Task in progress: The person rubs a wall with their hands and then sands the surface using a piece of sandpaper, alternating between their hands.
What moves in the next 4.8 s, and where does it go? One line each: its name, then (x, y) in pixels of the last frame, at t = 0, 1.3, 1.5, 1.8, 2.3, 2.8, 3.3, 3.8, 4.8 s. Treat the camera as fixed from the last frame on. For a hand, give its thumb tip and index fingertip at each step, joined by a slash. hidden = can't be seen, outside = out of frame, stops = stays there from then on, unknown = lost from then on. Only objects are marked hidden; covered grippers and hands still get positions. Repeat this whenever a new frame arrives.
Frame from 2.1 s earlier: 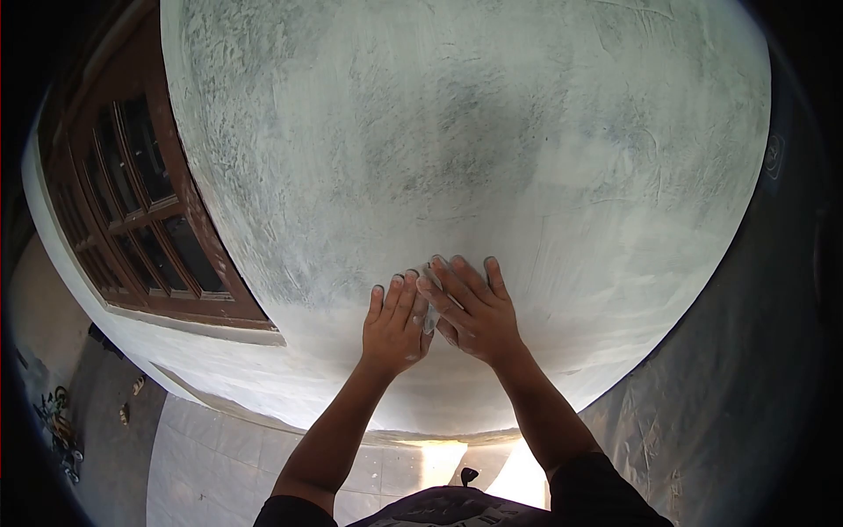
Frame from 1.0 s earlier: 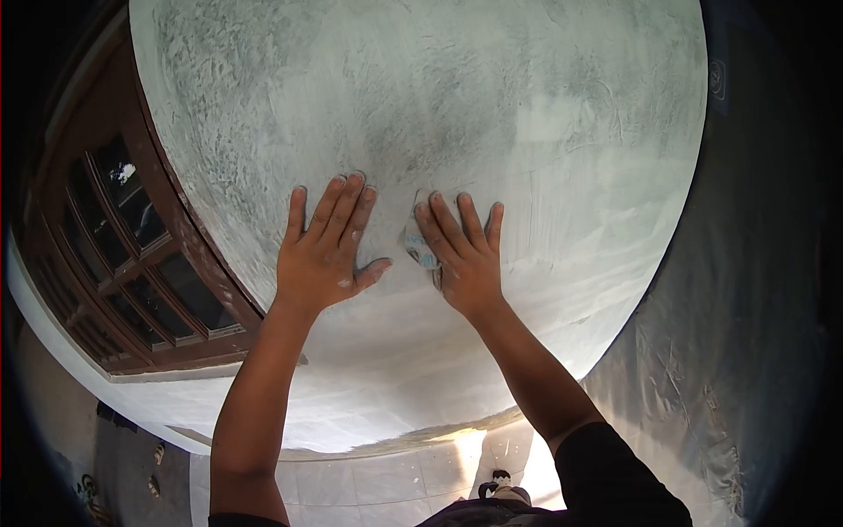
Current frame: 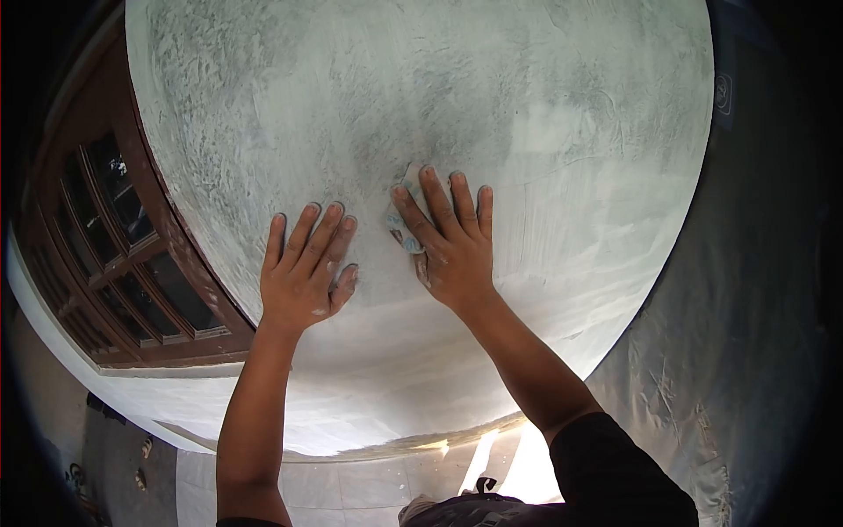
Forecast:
piece of sandpaper with blue print: (415, 213) (418, 232) (392, 325) (394, 279) (387, 303) (389, 322) (394, 317) (397, 309) (406, 255)
right hand: (416, 247)/(393, 210) (420, 259)/(399, 223) (397, 327)/(371, 314) (404, 292)/(381, 266) (405, 296)/(379, 272) (407, 310)/(377, 294) (410, 313)/(381, 298) (413, 304)/(383, 289) (420, 266)/(395, 236)

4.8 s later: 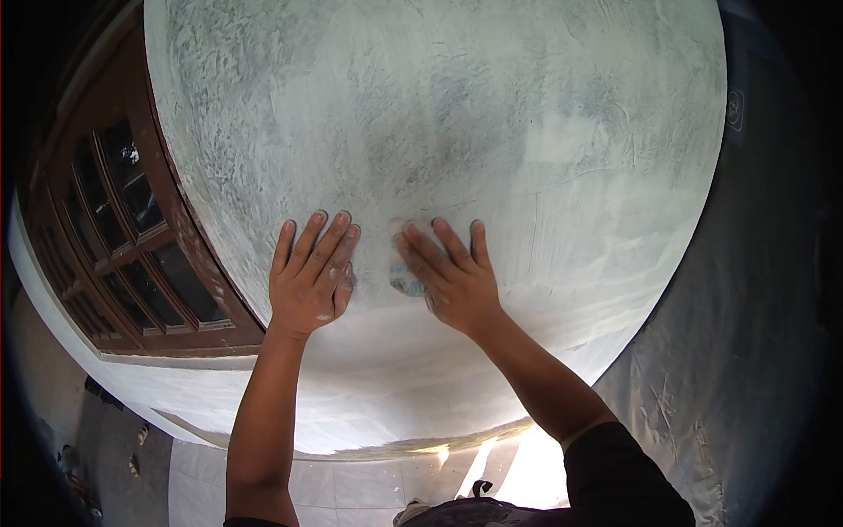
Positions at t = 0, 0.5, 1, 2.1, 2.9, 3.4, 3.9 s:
piece of sandpaper with blue print: (415, 258) (434, 244) (439, 220) (385, 308) (391, 296) (405, 263) (419, 228)
right hand: (429, 270)/(405, 239) (446, 264)/(428, 227) (437, 254)/(418, 216) (403, 305)/(375, 287) (406, 293)/(381, 272) (410, 269)/(391, 241) (420, 255)/(396, 226)

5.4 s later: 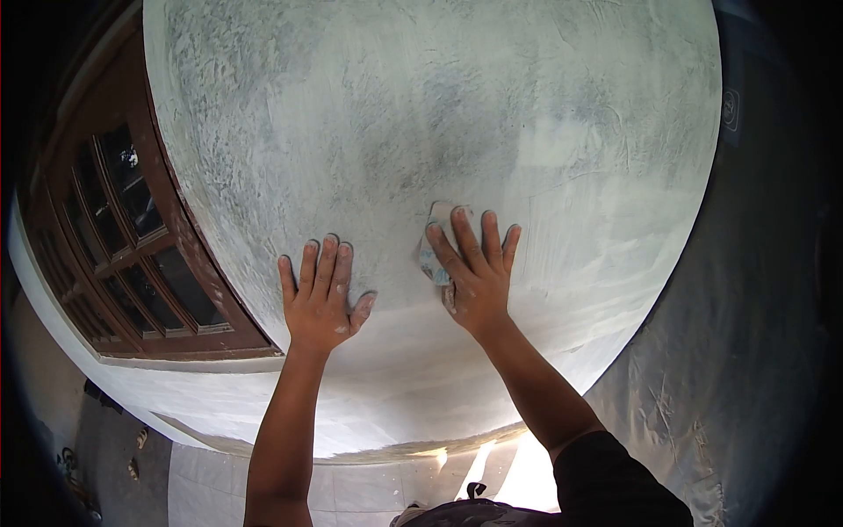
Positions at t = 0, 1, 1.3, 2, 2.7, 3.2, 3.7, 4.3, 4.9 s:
piece of sandpaper with blue print: (445, 242) (422, 299) (465, 208) (420, 309) (471, 220) (484, 208) (486, 221) (432, 301) (443, 286)
left hand: (367, 290)/(342, 246) (382, 302)/(348, 264) (373, 306)/(364, 275) (384, 326)/(368, 284) (391, 327)/(369, 286) (387, 326)/(370, 288) (388, 328)/(372, 291) (395, 330)/(377, 292) (385, 331)/(378, 297)
right hand: (441, 272)/(423, 242) (431, 303)/(413, 282) (460, 245)/(448, 201) (430, 311)/(418, 281) (462, 258)/(456, 215) (474, 244)/(472, 200) (469, 259)/(468, 214) (447, 303)/(437, 272) (459, 295)/(441, 263)

